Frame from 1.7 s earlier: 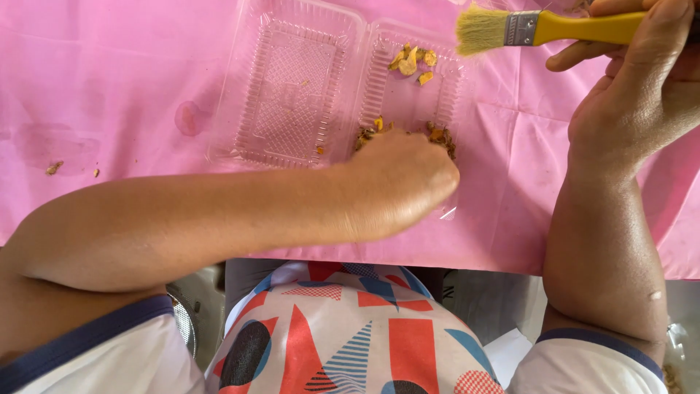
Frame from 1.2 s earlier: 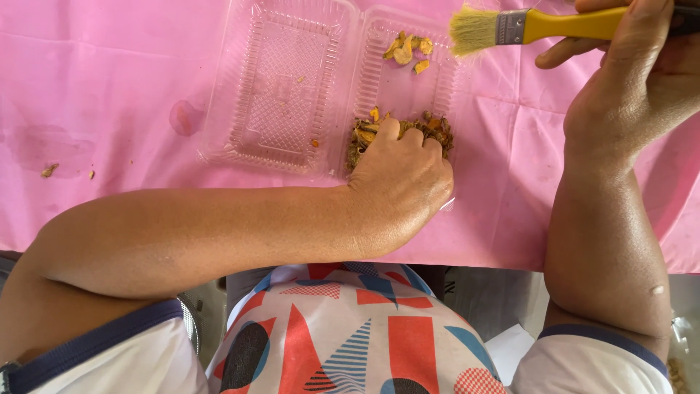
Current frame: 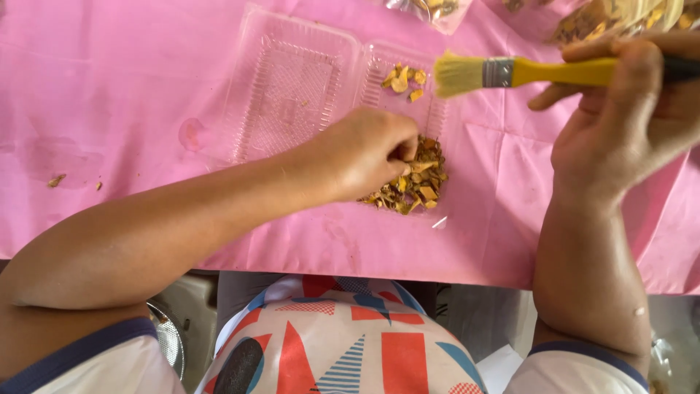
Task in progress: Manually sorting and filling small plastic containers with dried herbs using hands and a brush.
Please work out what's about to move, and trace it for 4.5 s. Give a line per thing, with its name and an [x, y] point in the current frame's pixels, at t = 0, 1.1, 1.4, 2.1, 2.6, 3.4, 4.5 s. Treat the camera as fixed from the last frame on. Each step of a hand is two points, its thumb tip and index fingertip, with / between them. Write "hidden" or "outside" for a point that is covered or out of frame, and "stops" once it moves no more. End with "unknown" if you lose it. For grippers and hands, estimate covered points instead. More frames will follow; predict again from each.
yellow-handled paintbrush: [556, 73] [552, 87] [571, 69] [560, 71] [545, 77] [544, 79] [540, 132]
broad orange dried herb slice: [409, 167] [405, 96] [431, 63] [416, 81] stops
left hand: [399, 164]/[401, 163] [388, 103]/[394, 101] [407, 62]/[412, 69] [382, 109]/[385, 121] [339, 161]/[357, 178] [362, 178]/[372, 189] [399, 82]/[402, 83]
right hand: [647, 49]/[624, 53] [639, 39]/[633, 45] [657, 39]/[638, 42] [644, 40]/[609, 48] [619, 47]/[597, 55] [604, 43]/[594, 54] [616, 112]/[584, 109]

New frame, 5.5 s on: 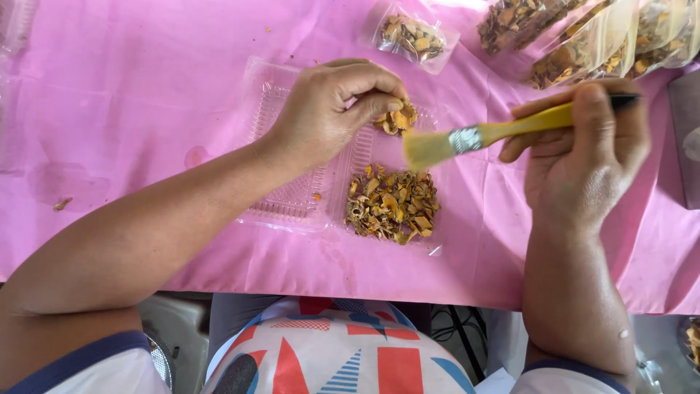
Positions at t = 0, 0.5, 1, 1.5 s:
yellow-handled paintbrush: [521, 126] [546, 110] [536, 110] [537, 113]
left hand: [394, 105]/[402, 99] [383, 116]/[373, 132] [376, 180]/[379, 192] [376, 171]/[384, 188]
right hand: [589, 89]/[577, 99] [626, 88]/[599, 91] [608, 91]/[574, 91] [602, 89]/[586, 92]

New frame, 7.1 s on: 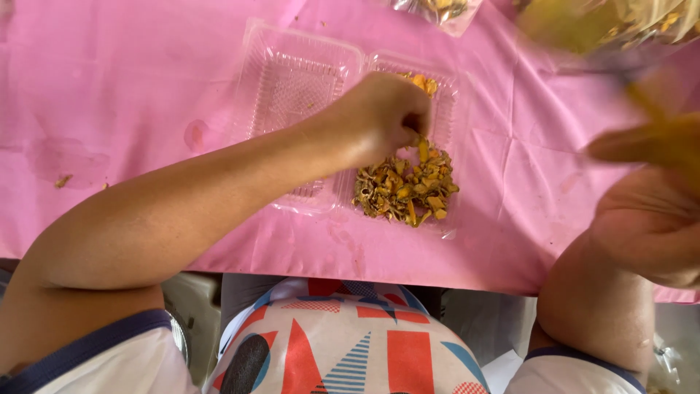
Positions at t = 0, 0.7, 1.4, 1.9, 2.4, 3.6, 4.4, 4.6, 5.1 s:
yellow-handled paintbrush: [662, 115] [540, 131] [562, 152] [537, 147] [596, 97] [576, 92] [566, 94] [564, 97] [570, 95]
long yellow dried herb slice: [422, 149] [417, 113] [407, 102] [415, 102] [417, 86] [412, 79] stops
left hand: [399, 136]/[412, 151] [412, 113]/[414, 99] [411, 103]/[412, 95] [410, 109]/[409, 95] [409, 85]/[413, 80] [405, 170]/[415, 176] [414, 169]/[415, 172] [411, 165]/[413, 168] [393, 153]/[407, 164]
right hand: outside/[621, 165] [643, 94]/[608, 107] [653, 183]/[616, 149] [611, 142]/[588, 131] [697, 77]/[648, 82] [638, 66]/[616, 76] [617, 72]/[596, 80] [612, 71]/[598, 79] [642, 73]/[606, 83]

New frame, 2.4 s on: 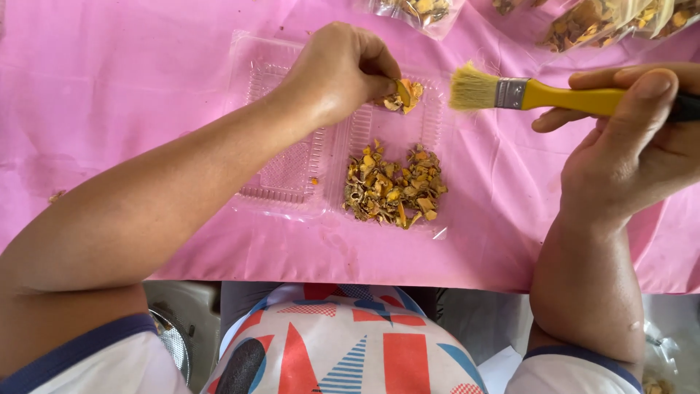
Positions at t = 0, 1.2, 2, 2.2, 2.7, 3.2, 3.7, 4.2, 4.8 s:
yellow-handled paintbrush: [573, 100] [554, 95] [544, 97] [542, 100] [548, 98] [550, 124] [534, 104] [514, 99] [545, 105]
brown dried herb piece: hidden hidden hidden hidden hidden [404, 162] [396, 138] [391, 96] [394, 72]
left hand: [395, 91]/[398, 86] [395, 174]/[405, 180] [405, 173]/[406, 176] [401, 169]/[403, 172] [382, 158]/[396, 169] [396, 170]/[402, 159] [377, 149]/[387, 134] [390, 114]/[388, 94] [394, 88]/[390, 70]
right hand: [666, 78]/[623, 83] [610, 68]/[591, 78] [591, 75]/[573, 82] [586, 74]/[575, 82] [614, 75]/[583, 84] [631, 97]/[599, 101] [647, 70]/[600, 75] [578, 82]/[571, 79] [644, 102]/[609, 90]

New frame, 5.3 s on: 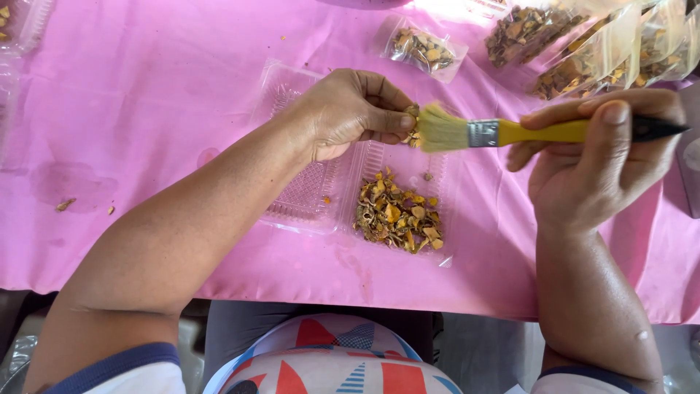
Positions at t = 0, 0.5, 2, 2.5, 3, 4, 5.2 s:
yellow-handled paintbrush: [542, 131] [568, 109] [526, 115] [523, 113] [517, 113] [501, 112] [497, 113]
brown dried herb piece: [412, 114] [410, 121] [405, 119] [403, 118] [391, 113] hidden hidden
left hand: [411, 124]/[408, 109] [406, 132]/[405, 119] [406, 132]/[403, 118] [400, 130]/[400, 115] [379, 110]/[393, 112] [408, 192]/[405, 196] [366, 197]/[369, 200]
right hand: [613, 109]/[597, 111] [649, 106]/[636, 95] [579, 89]/[567, 88] [575, 92]/[579, 87] [537, 75]/[536, 84] [520, 93]/[501, 104] [514, 93]/[492, 110]

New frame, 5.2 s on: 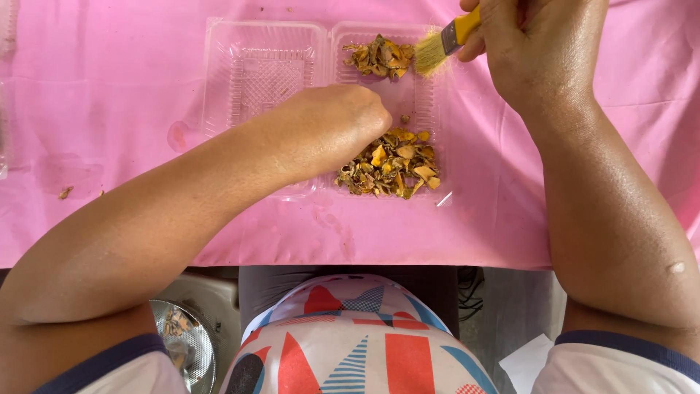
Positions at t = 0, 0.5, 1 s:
yellow-handled paintbrush: [481, 15] [487, 12] [504, 29]
small yellow-brown dried herb piece: hidden [383, 127] [388, 101]
left hand: [342, 146]/[344, 149] [369, 124]/[370, 138] [386, 94]/[388, 86]
right hand: outside/[474, 13] outside/[487, 10] outside

